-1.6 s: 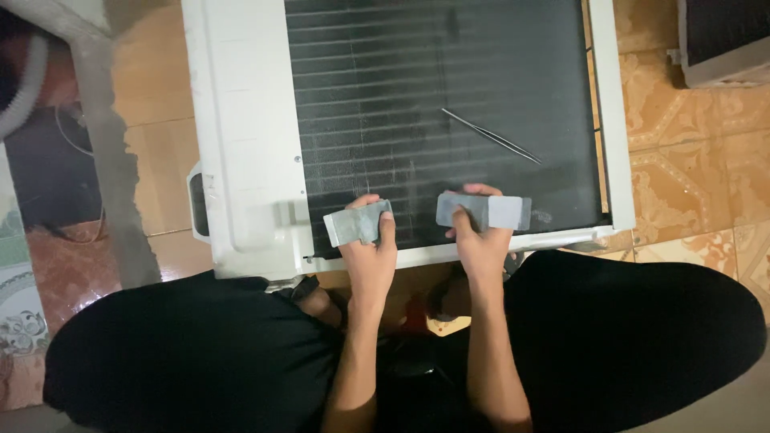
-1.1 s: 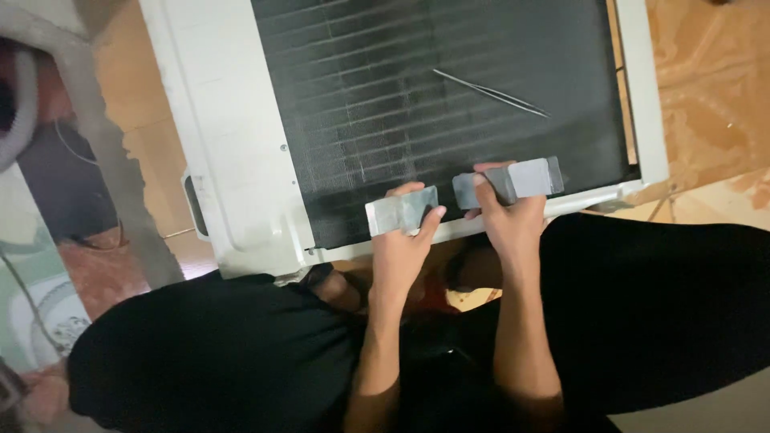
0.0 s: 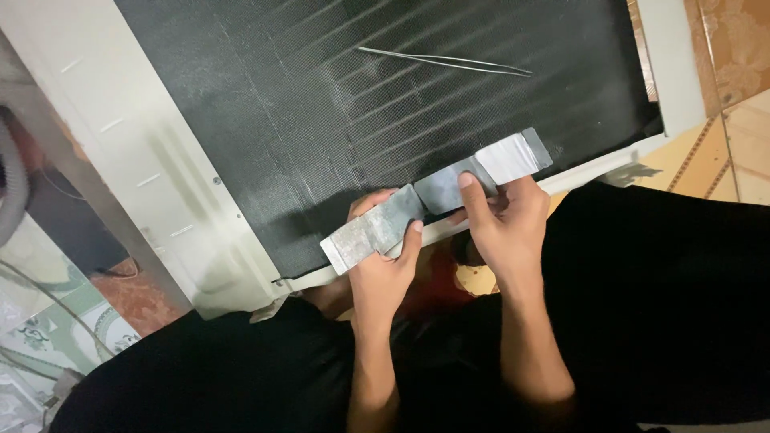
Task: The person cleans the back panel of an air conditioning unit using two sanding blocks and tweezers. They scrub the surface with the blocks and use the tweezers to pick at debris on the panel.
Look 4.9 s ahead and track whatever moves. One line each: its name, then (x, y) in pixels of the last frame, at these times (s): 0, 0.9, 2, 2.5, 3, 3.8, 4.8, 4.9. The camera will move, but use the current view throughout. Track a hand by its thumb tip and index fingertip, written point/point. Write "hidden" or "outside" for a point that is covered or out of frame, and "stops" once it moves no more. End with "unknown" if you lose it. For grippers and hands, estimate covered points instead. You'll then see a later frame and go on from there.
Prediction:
speckled gray bent metal plate: (374, 230) (372, 232) (375, 230) (376, 231) (377, 233) (379, 231) (254, 274) (257, 271)
blue-gray and white bent metal plate: (484, 171) (483, 188) (473, 199) (466, 200) (464, 200) (457, 201) (398, 222) (396, 222)
left hand: (422, 220)/(392, 196) (423, 220)/(388, 199) (413, 220)/(390, 198) (418, 217)/(383, 189) (417, 225)/(381, 194) (419, 225)/(387, 204) (284, 250)/(261, 245) (288, 251)/(265, 244)
right hand: (473, 181)/(479, 183) (462, 186)/(474, 192) (448, 188)/(461, 202) (446, 187)/(461, 200) (443, 184)/(459, 204) (430, 196)/(437, 189) (369, 224)/(364, 198) (378, 223)/(370, 206)

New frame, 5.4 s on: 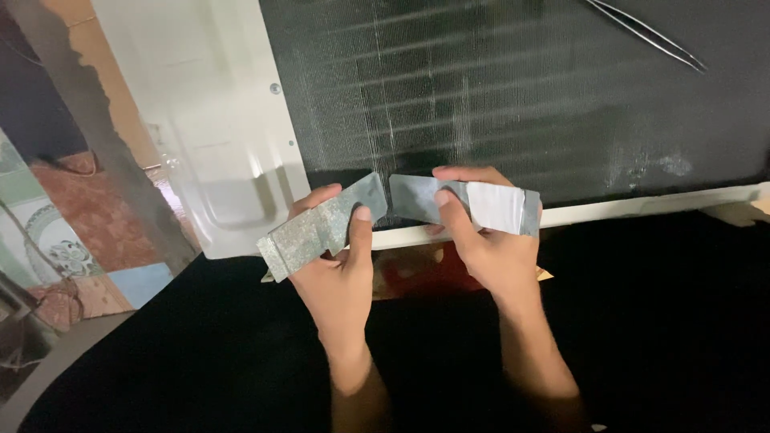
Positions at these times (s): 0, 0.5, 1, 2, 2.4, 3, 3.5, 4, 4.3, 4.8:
speckled gray bent metal plate: (322, 227) (332, 225) (329, 226) (331, 224) (331, 223) (328, 222) (329, 221) (268, 259) (331, 226) (340, 219)
blue-gray and white bent metal plate: (466, 203) (464, 204) (466, 206) (463, 205) (466, 204) (465, 198) (462, 199) (516, 198) (481, 199) (469, 202)
left hand: (364, 208)/(344, 194) (372, 210)/(351, 195) (369, 209)/(349, 192) (368, 207)/(351, 190) (366, 205)/(354, 189) (366, 209)/(353, 189) (367, 212)/(357, 191) (320, 224)/(292, 205) (364, 211)/(351, 188) (370, 211)/(362, 189)
right hand: (443, 204)/(442, 181) (441, 201)/(438, 190) (444, 202)/(443, 185) (438, 200)/(433, 188) (437, 200)/(431, 190) (437, 194)/(434, 178) (435, 194)/(430, 183) (490, 179)/(490, 171) (457, 185)/(452, 177) (447, 187)/(438, 180)

